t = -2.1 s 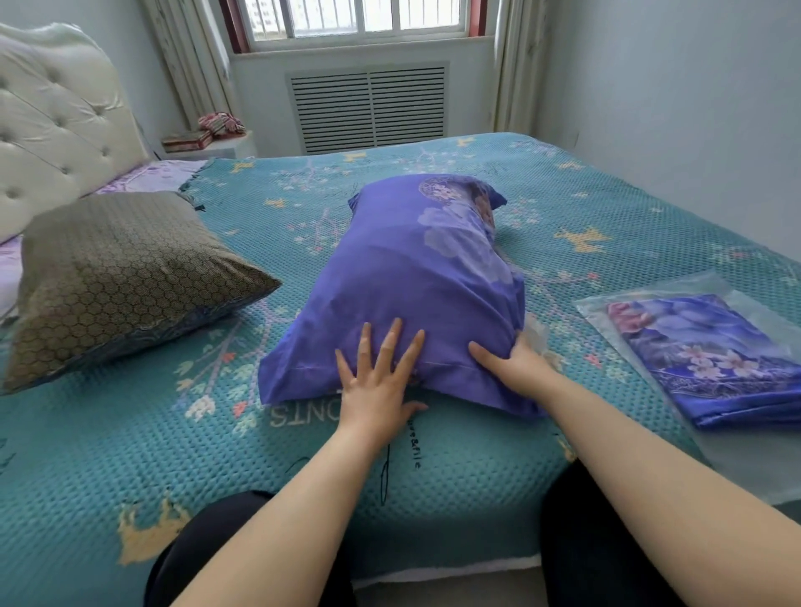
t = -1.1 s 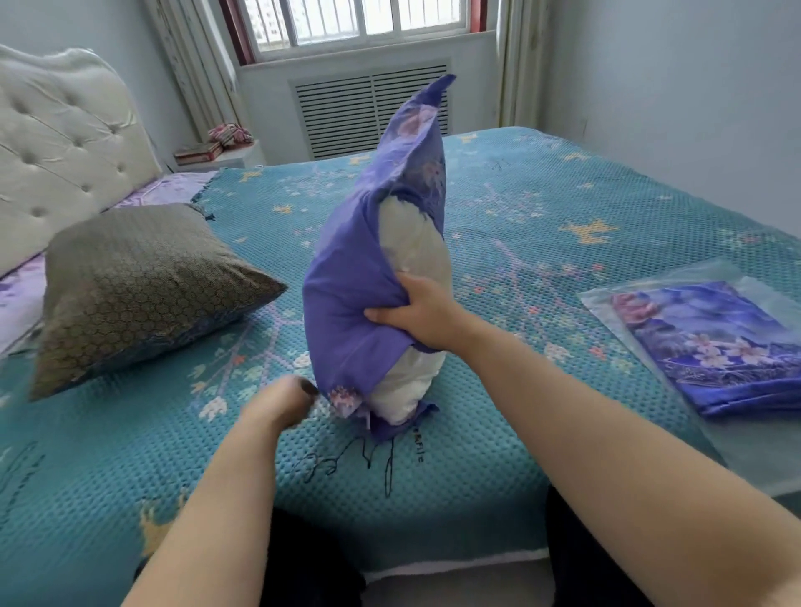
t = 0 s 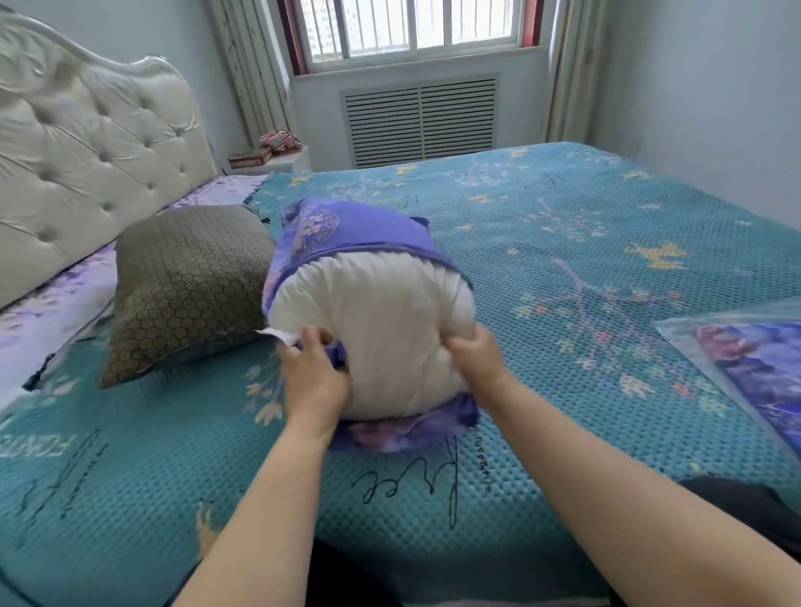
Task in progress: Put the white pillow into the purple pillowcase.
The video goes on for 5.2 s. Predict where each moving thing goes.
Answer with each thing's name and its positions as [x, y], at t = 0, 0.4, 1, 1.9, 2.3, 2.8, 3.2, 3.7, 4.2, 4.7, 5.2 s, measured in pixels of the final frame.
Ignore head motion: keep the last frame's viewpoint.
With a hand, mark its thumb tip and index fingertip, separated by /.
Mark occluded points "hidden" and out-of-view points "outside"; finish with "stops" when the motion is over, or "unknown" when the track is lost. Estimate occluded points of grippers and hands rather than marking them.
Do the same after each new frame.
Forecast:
purple floral pillowcase: [357, 234] [450, 250] [446, 257] [457, 267] [451, 266] [442, 268] [445, 270] [475, 280] [476, 273] [470, 272] [464, 264]
white pillow: [382, 332] [507, 363] [498, 380] [511, 378] [533, 364] [495, 383] [495, 383] [495, 383] [495, 383] [510, 392] [511, 349]
left hand: [340, 359]/[326, 338] [430, 395]/[402, 350] [401, 318]/[372, 294] [397, 320]/[397, 328] [421, 313]/[424, 307] [424, 307]/[420, 347] [449, 324]/[421, 346] [401, 341]/[410, 335] [398, 341]/[379, 332] [393, 379]/[395, 396] [394, 357]/[403, 364]
right hand: [433, 336]/[439, 326] [579, 344]/[581, 302] [450, 351]/[450, 337] [450, 354]/[452, 332] [446, 361]/[446, 338] [456, 337]/[463, 297] [555, 266]/[547, 272] [559, 324]/[576, 337] [486, 390]/[471, 352] [424, 485]/[417, 384] [451, 351]/[456, 349]

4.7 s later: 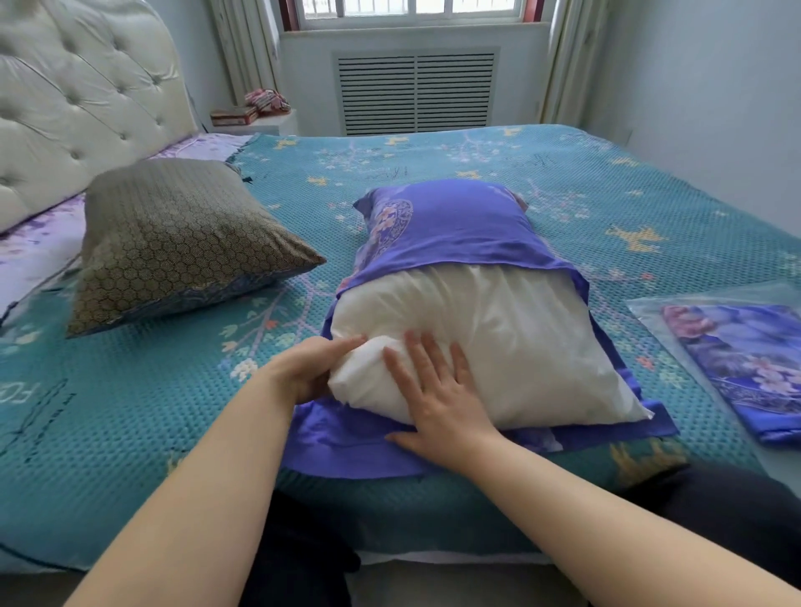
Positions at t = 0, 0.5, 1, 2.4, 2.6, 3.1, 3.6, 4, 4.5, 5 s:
purple floral pillowcase: [453, 235] [448, 228] [439, 366] [432, 349] [420, 340] [429, 337] [424, 348] [416, 341] [454, 237] [448, 212]
white pillow: [482, 344] [488, 308] [451, 281] [463, 290] [495, 309] [519, 288] [504, 327] [493, 332] [502, 325] [498, 280]
left hand: [370, 338]/[372, 355] [373, 317]/[381, 327] [389, 339]/[380, 313] [396, 298]/[388, 297] [412, 283]/[404, 288] [421, 300]/[417, 302] [429, 309]/[420, 306] [424, 293]/[417, 298] [425, 318]/[432, 291] [510, 297]/[485, 248]
right hand: [396, 441]/[394, 343] [429, 313]/[435, 314] [437, 237]/[448, 238] [446, 256]/[453, 238] [449, 275]/[440, 272] [456, 312]/[435, 299] [446, 308]/[437, 301] [435, 319]/[423, 314] [535, 310]/[563, 287] [633, 265]/[563, 274]

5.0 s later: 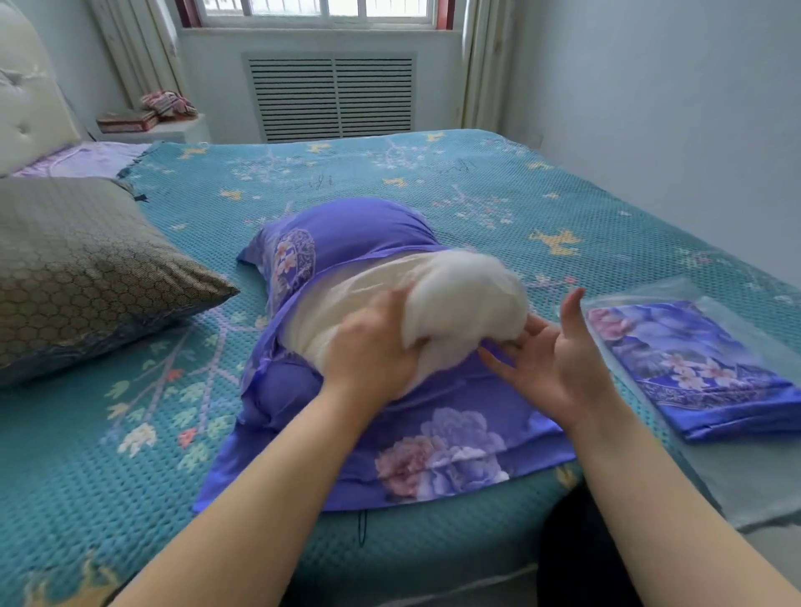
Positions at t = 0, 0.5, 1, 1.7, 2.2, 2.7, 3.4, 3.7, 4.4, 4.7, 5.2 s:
purple floral pillowcase: [363, 240] [368, 410] [378, 365] [383, 260] [410, 359] [401, 340] [405, 369] [433, 364] [374, 375] [380, 373] [387, 380]
white pillow: [425, 313] [386, 293] [405, 280] [390, 316] [419, 296] [415, 265] [472, 357] stops
left hand: [439, 332]/[409, 276] [361, 284]/[337, 272] [395, 318]/[387, 311] [468, 374]/[444, 381] [379, 318]/[372, 317] [324, 286]/[327, 283] [508, 392]/[495, 350] [481, 381]/[478, 385] [435, 323]/[433, 354] [449, 338]/[437, 347] [462, 349]/[454, 342]
right hand: [559, 287]/[493, 298] [431, 310]/[418, 321] [452, 316]/[428, 282] [470, 385]/[466, 337] [443, 373]/[456, 332] [484, 361]/[475, 375] [514, 446]/[511, 470] [598, 443]/[585, 474] [478, 457]/[472, 405] [494, 425]/[492, 407] [531, 467]/[577, 489]

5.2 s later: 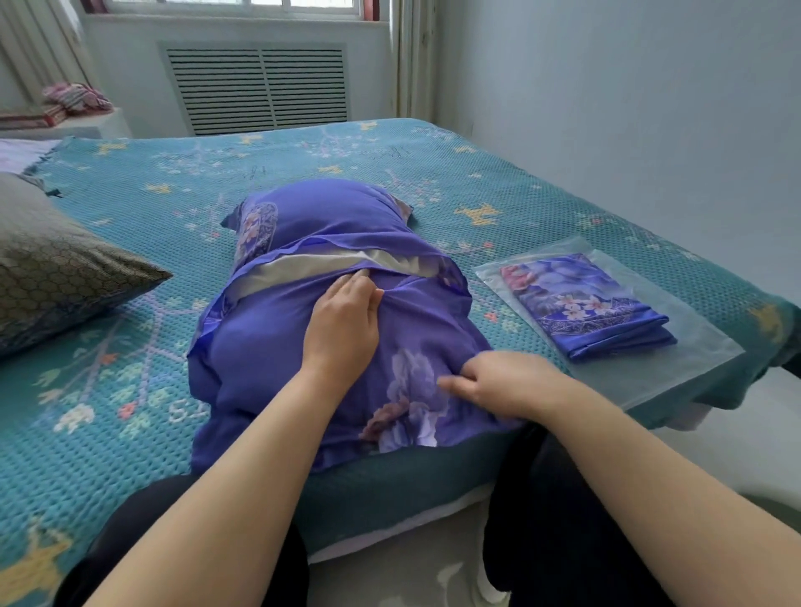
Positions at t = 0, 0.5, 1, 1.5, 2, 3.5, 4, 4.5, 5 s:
purple floral pillowcase: [303, 313] [338, 264] [305, 328] [337, 302] [297, 333] [314, 263] [322, 339] [318, 347] [319, 334]
white pillow: [332, 264] [332, 264] [332, 264] [332, 264] [332, 264] [323, 295] hidden hidden hidden
left hand: [373, 290]/[369, 289] [361, 312]/[357, 316] [230, 412]/[215, 389] [235, 354]/[231, 356] [269, 309]/[269, 332] [283, 417]/[290, 410] [238, 464]/[231, 428] [270, 409]/[223, 392] [271, 359]/[256, 311]
right hand: [436, 381]/[476, 396] [364, 333]/[360, 288] [334, 338]/[316, 320] [280, 427]/[295, 360] [300, 303]/[310, 299] [281, 359]/[289, 327] [251, 296]/[285, 289] [245, 342]/[267, 315] [314, 294]/[352, 290]

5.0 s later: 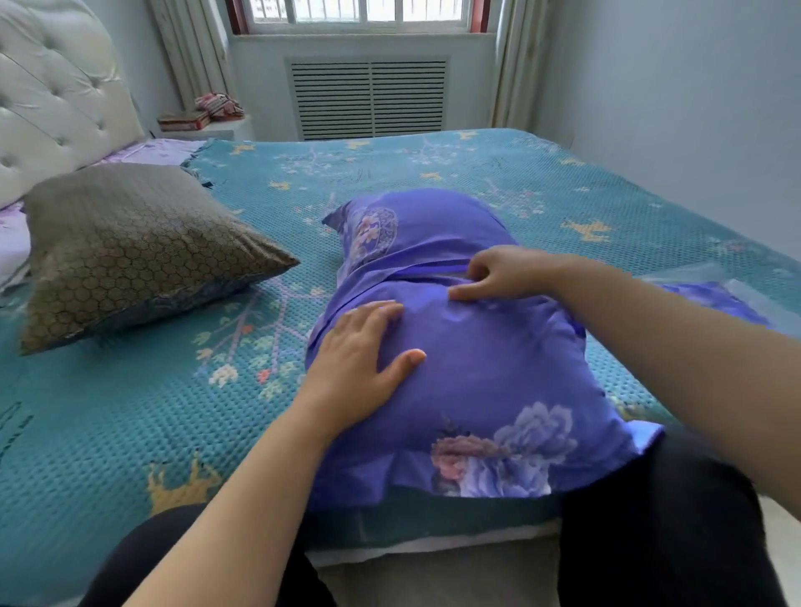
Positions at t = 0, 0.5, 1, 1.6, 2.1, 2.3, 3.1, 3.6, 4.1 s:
purple floral pillowcase: [451, 332] [459, 326] [446, 318] [447, 322] [434, 324] [433, 319] [440, 284] [449, 285] [452, 322]
left hand: [417, 348]/[397, 302] [446, 319]/[426, 276] [381, 273]/[367, 280] [380, 284]/[365, 280] [362, 315]/[364, 314] [365, 282]/[374, 279] [395, 264]/[384, 239] [396, 292]/[395, 294] [385, 298]/[381, 304]
right hand: [446, 293]/[479, 293] [455, 284]/[463, 284] [486, 287]/[481, 283] [527, 294]/[542, 297] [479, 273]/[472, 276] [479, 295]/[474, 291] [393, 325]/[401, 292] [413, 303]/[424, 303] [558, 282]/[552, 277]

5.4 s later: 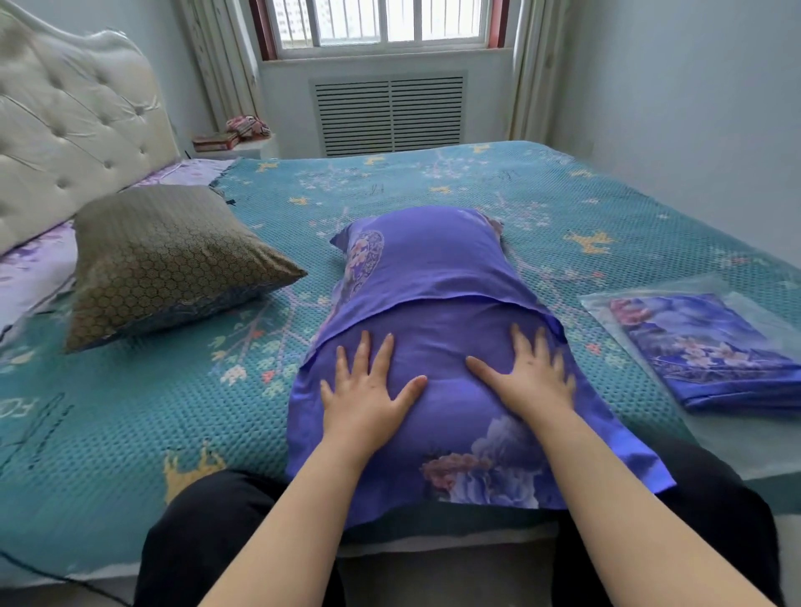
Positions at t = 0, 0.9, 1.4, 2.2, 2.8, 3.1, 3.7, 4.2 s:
purple floral pillowcase: [432, 332] [462, 304] [455, 283] [472, 305] [472, 304] [466, 310] [471, 301] [478, 297]
left hand: [419, 377]/[390, 333] [341, 339]/[359, 339] [500, 402]/[489, 319] [455, 404]/[477, 403] [462, 436]/[482, 442] [452, 444]/[471, 450] [486, 377]/[450, 319] [427, 385]/[411, 311]
right hand: [465, 357]/[514, 324] [399, 253]/[393, 245] [485, 278]/[501, 266] [548, 431]/[554, 386] [536, 431]/[539, 439] [543, 351]/[586, 336] [509, 335]/[554, 307] [530, 281]/[540, 299]

